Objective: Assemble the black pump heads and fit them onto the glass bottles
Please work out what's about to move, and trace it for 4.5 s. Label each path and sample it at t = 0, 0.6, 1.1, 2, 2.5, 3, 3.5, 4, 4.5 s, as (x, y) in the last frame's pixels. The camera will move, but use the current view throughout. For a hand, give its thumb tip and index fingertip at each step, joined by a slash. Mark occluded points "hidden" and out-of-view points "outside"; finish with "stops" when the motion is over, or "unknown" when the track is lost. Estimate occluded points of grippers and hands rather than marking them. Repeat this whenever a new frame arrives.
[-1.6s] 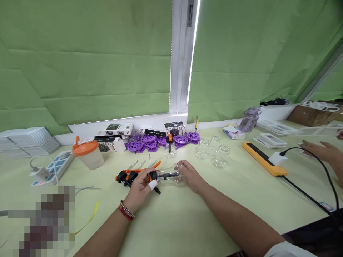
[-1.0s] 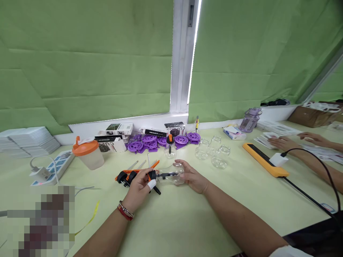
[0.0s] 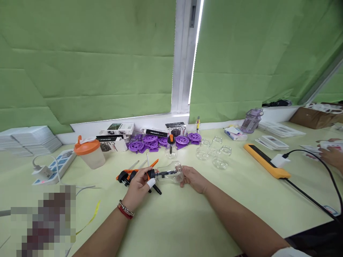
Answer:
right hand: (182, 167)/(175, 170) (182, 169)/(176, 167) (182, 165)/(177, 172) (181, 172)/(175, 166) (182, 169)/(174, 166) (183, 167)/(174, 167) (181, 169)/(175, 165) stops

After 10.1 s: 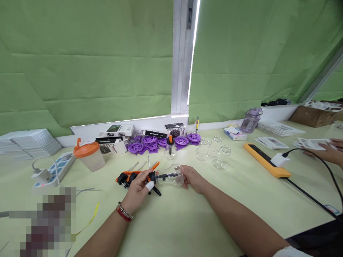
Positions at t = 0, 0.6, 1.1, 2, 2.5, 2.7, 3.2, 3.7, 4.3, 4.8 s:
clear glass bottle: (171, 176) (171, 175) (172, 176) (173, 175) (180, 167) (186, 159) (183, 150) stops
black pump head with orange lever: (153, 176) (152, 175) (153, 176) (154, 176) (171, 161) (185, 147) (183, 139) stops
left hand: (155, 182)/(158, 170) (153, 181)/(156, 169) (153, 182)/(157, 171) (153, 183)/(156, 170) (152, 184)/(156, 167) (139, 181)/(148, 170) (145, 180)/(147, 170) (143, 179)/(144, 169) (143, 182)/(145, 172) (143, 191)/(148, 180)
right hand: (180, 167)/(175, 170) (180, 175)/(176, 162) (180, 169)/(174, 166) (181, 169)/(178, 159) (178, 173)/(181, 158) (182, 163)/(189, 152) (181, 155)/(186, 145) (182, 154)/(187, 144) (195, 152)/(210, 143) (194, 155)/(209, 147)

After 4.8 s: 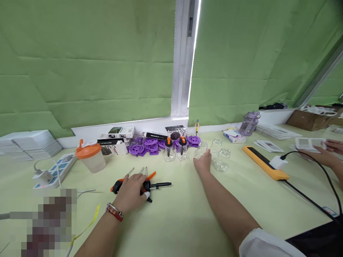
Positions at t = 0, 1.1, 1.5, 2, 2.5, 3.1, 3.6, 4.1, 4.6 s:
clear glass bottle: (200, 152) (181, 162) (174, 170) (168, 175) (170, 176) (171, 178) stops
black pump head with orange lever: (147, 185) (143, 173) (145, 173) (151, 177) stops
left hand: (145, 192)/(149, 181) (145, 179)/(146, 167) (146, 179)/(148, 168) (152, 184)/(153, 169) (151, 183)/(153, 168) (151, 184)/(155, 170) stops
right hand: (195, 157)/(209, 149) (191, 168)/(185, 154) (188, 173)/(177, 159) (180, 179)/(170, 165) (177, 185)/(172, 164) (178, 176)/(176, 165) (180, 179)/(175, 166) (181, 167)/(175, 173) (180, 169)/(175, 172)

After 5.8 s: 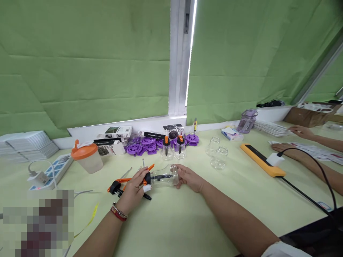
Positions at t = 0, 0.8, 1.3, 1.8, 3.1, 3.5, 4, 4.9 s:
right hand: (177, 171)/(171, 168) (176, 174)/(171, 165) (177, 172)/(172, 168) (178, 170)/(173, 167) (180, 172)/(173, 162) (179, 168)/(170, 167) (178, 173)/(171, 164) (177, 178)/(173, 159)

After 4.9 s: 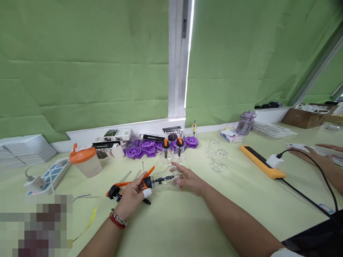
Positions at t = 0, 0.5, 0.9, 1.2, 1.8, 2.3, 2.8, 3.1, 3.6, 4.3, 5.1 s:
clear glass bottle: (167, 178) (167, 179) (168, 180) (169, 180) (167, 180) (167, 180) (166, 179) (168, 181) (166, 179) (167, 178) (196, 155)
black pump head with orange lever: (147, 181) (147, 181) (148, 182) (149, 182) (148, 181) (147, 181) (147, 181) (148, 182) (147, 181) (147, 180) (197, 144)
left hand: (152, 189)/(148, 171) (152, 189)/(150, 172) (152, 189)/(149, 172) (153, 191)/(149, 172) (152, 189)/(148, 171) (151, 189)/(147, 170) (152, 188)/(147, 170) (152, 190)/(149, 170) (152, 188)/(147, 169) (151, 189)/(147, 169) (136, 182)/(136, 183)
right hand: (177, 182)/(172, 162) (177, 178)/(171, 165) (176, 175)/(170, 170) (177, 170)/(170, 175) (176, 174)/(171, 170) (176, 178)/(171, 166) (175, 180)/(171, 164) (175, 171)/(170, 172) (175, 180)/(171, 164) (175, 178)/(173, 162) (191, 157)/(199, 149)

